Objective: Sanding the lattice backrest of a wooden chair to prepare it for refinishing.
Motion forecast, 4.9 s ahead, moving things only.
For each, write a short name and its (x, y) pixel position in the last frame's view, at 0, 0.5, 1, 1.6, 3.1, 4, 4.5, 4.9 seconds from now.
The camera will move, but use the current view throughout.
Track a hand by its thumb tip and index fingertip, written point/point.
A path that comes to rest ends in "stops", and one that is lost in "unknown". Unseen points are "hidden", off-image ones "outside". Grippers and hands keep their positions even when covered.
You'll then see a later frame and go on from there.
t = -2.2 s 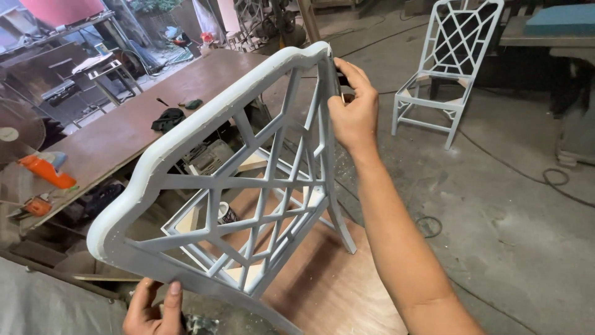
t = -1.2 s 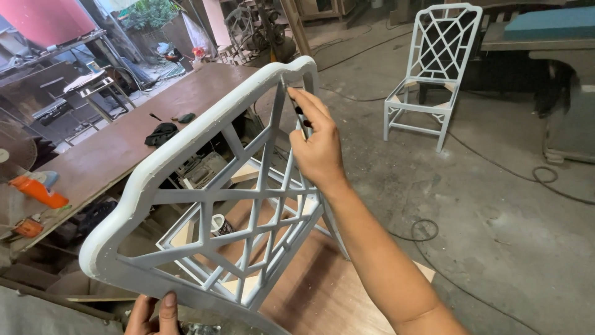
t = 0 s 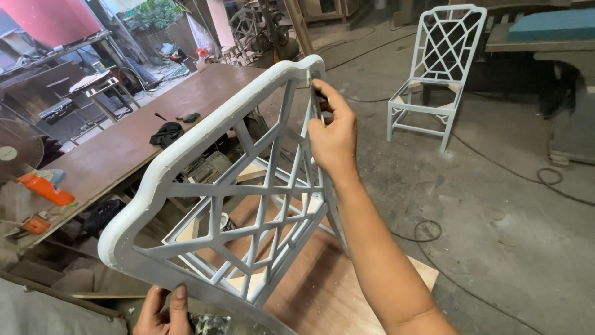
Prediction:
dark metal scraper with wooden handle: (315, 100) (304, 108) (314, 100) (314, 102) (263, 138) (294, 107) (233, 167) (232, 154)
wide putty knife loaded with white filler: (210, 326) (211, 328) (209, 330) (210, 329) outside outside outside outside
left hand: (179, 286)/(178, 278) (180, 285)/(183, 293) (181, 285)/(183, 292) (180, 284)/(182, 287) (181, 288)/(178, 281) (180, 288)/(176, 285) (176, 292)/(176, 277) (176, 292)/(177, 275)
right hand: (317, 125)/(311, 84) (302, 128)/(299, 96) (315, 122)/(311, 83) (319, 128)/(308, 82) (280, 165)/(257, 122) (301, 137)/(285, 90) (250, 193)/(225, 145) (248, 175)/(231, 141)

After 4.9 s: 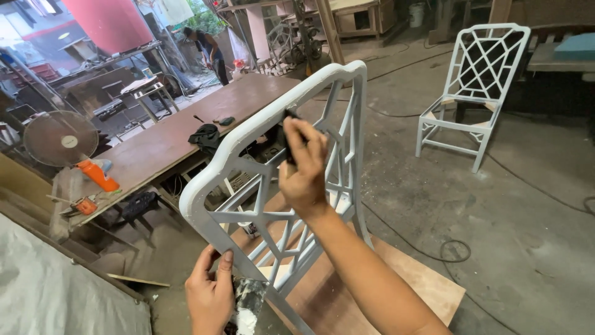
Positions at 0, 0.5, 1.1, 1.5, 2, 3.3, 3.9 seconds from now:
dark metal scraper with wooden handle: (287, 135) (312, 129) (283, 146) (302, 145) (243, 173) (261, 164) (255, 175)
right hand: (297, 157)/(291, 121) (317, 152)/(302, 107) (291, 165)/(281, 130) (304, 165)/(295, 122) (259, 203)/(237, 159) (263, 179)/(245, 163) (271, 194)/(245, 157)

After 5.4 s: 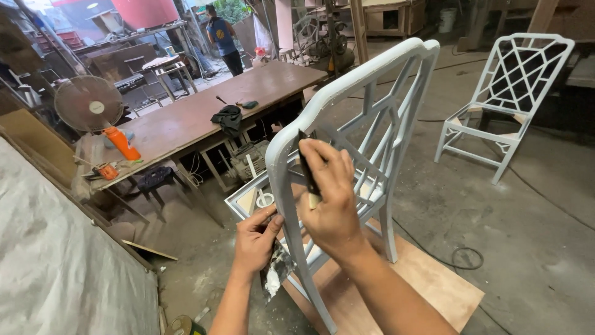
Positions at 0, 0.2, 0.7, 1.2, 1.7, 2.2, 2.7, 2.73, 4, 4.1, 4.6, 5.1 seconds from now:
dark metal scraper with wooden handle: (307, 166) (302, 169) (306, 164) (308, 168) (314, 156) (318, 157) (324, 163) (322, 164) (490, 235) (503, 251) (282, 319) (185, 287)
wide putty knife loaded with white filler: (277, 270) (275, 271) (275, 270) (277, 269) (279, 270) (280, 270) (282, 272) (281, 273) (244, 302) (240, 309) (216, 300) (176, 267)
left hand: (281, 217)/(283, 204) (281, 214)/(281, 200) (281, 213)/(280, 197) (281, 213)/(281, 197) (281, 213)/(284, 197) (281, 213)/(285, 198) (280, 213)/(285, 200) (281, 213)/(286, 200) (243, 245)/(252, 237) (229, 265)/(243, 267) (206, 305)/(204, 317) (168, 270)/(176, 271)
right hand: (311, 185)/(301, 144) (298, 196)/(290, 158) (302, 191)/(287, 162) (294, 191)/(286, 162) (300, 177)/(284, 169) (309, 180)/(286, 165) (312, 190)/(288, 179) (310, 192)/(286, 181) (514, 230)/(511, 208) (519, 234)/(515, 217) (292, 329)/(272, 310) (194, 286)/(173, 278)

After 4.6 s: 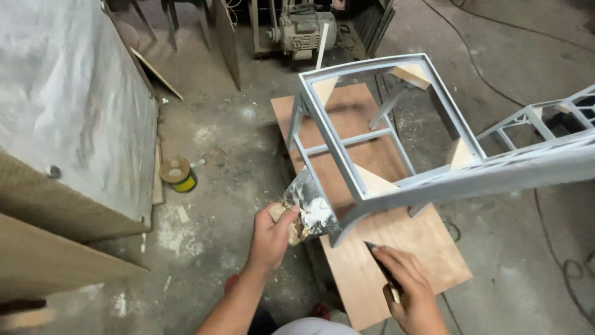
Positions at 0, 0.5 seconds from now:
dark metal scraper with wooden handle: (383, 266) (296, 186)
wide putty knife loaded with white filler: (310, 208) (277, 149)
left hand: (296, 208)/(291, 220) (267, 149)/(274, 153)
right hand: (391, 281)/(375, 252) (307, 190)/(281, 166)

